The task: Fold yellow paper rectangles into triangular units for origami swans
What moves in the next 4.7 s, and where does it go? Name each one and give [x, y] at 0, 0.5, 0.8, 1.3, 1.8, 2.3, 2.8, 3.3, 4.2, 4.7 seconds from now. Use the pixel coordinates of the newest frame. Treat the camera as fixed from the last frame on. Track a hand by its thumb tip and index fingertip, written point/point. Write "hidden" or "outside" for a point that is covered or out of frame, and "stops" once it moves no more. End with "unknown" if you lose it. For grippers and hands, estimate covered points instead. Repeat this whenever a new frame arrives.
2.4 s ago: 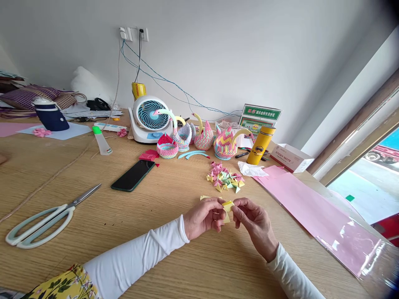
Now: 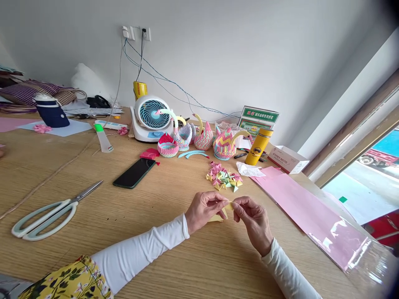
small yellow paper rectangle: [229, 207] [229, 204] [229, 205] [230, 207] [226, 203] [224, 198] [224, 197] [226, 200] [229, 197] [229, 197]

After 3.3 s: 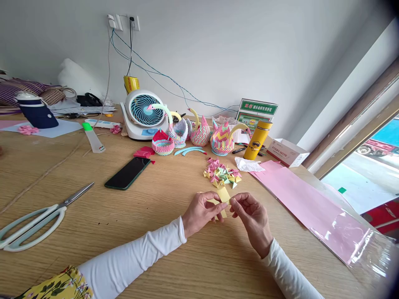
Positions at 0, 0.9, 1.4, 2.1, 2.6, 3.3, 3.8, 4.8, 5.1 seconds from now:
small yellow paper rectangle: [224, 198] [227, 194] [227, 194] [228, 196] [228, 197] [227, 207] stops

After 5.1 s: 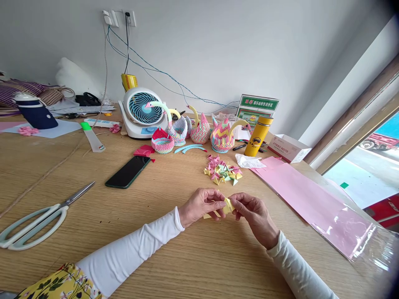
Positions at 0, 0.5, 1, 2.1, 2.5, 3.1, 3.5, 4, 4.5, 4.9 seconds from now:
small yellow paper rectangle: [228, 205] [229, 206] [229, 205] [228, 196] stops
left hand: [229, 204]/[227, 204] [230, 206]/[227, 204] [228, 205]/[228, 201] [226, 200]/[226, 195] [226, 201]/[227, 196] [226, 202]/[228, 196] [226, 202]/[228, 197] [226, 202]/[229, 201] stops
right hand: [233, 201]/[229, 204] [234, 203]/[230, 205] [232, 202]/[229, 204] [232, 200]/[235, 193] [231, 201]/[232, 199] [230, 201]/[232, 200] [231, 201]/[235, 199] [231, 200]/[232, 198] [231, 199]/[234, 194] [230, 199]/[228, 202]

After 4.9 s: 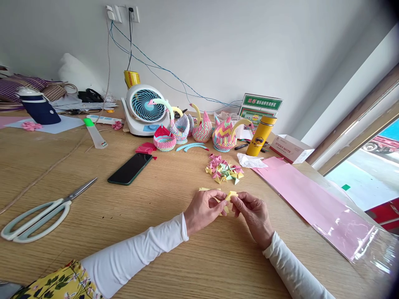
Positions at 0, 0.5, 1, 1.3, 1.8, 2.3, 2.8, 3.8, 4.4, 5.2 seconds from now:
left hand: [231, 203]/[231, 201] [231, 203]/[232, 204] [233, 203]/[233, 203] [232, 201]/[232, 204] [231, 200]/[230, 203] [233, 201]/[228, 206] [232, 202]/[228, 207] [227, 197]/[227, 199] [226, 190]/[230, 192] [226, 193]/[223, 190]
right hand: [233, 198]/[230, 201] [232, 199]/[231, 202] [232, 199]/[233, 204] [232, 200]/[233, 203] [231, 200]/[231, 205] [230, 200]/[232, 209] [231, 201]/[231, 209] [231, 198]/[232, 203] [234, 198]/[235, 201] [235, 202]/[233, 205]

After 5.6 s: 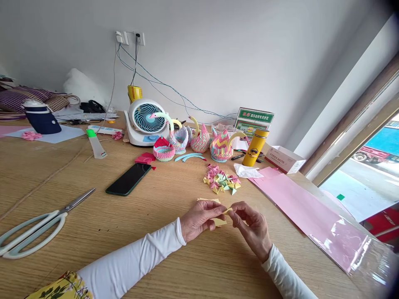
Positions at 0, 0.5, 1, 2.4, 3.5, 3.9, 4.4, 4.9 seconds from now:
small yellow paper rectangle: [227, 211] [226, 206] [225, 207] [227, 221] [226, 221] [225, 216] [223, 214] [222, 210]
right hand: [230, 213]/[229, 214] [228, 212]/[228, 201] [227, 212]/[226, 202] [229, 210]/[227, 216] [227, 211]/[226, 215] [228, 211]/[227, 214] [228, 211]/[224, 212] [229, 213]/[222, 210]

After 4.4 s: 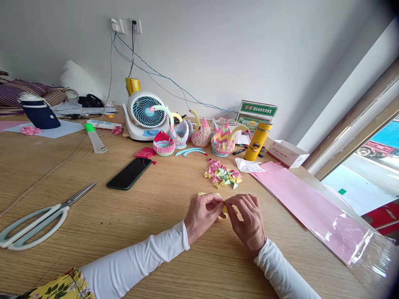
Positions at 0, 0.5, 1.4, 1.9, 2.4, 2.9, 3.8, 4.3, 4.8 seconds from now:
small yellow paper rectangle: [224, 208] [224, 204] [229, 201] [233, 204] [232, 208] [232, 209] [226, 202] [222, 197] [224, 198]
left hand: [229, 203]/[226, 206] [226, 200]/[225, 203] [225, 196]/[225, 200] [229, 200]/[227, 203] [231, 205]/[227, 209] [230, 207]/[227, 210] [228, 201]/[224, 200] [226, 196]/[222, 195] [229, 202]/[218, 197]
right hand: [230, 205]/[225, 206] [230, 207]/[223, 204] [232, 202]/[235, 188] [231, 202]/[234, 189] [230, 205]/[231, 193] [229, 207]/[229, 194] [231, 203]/[231, 202] [227, 212]/[229, 206] [230, 209]/[225, 209]

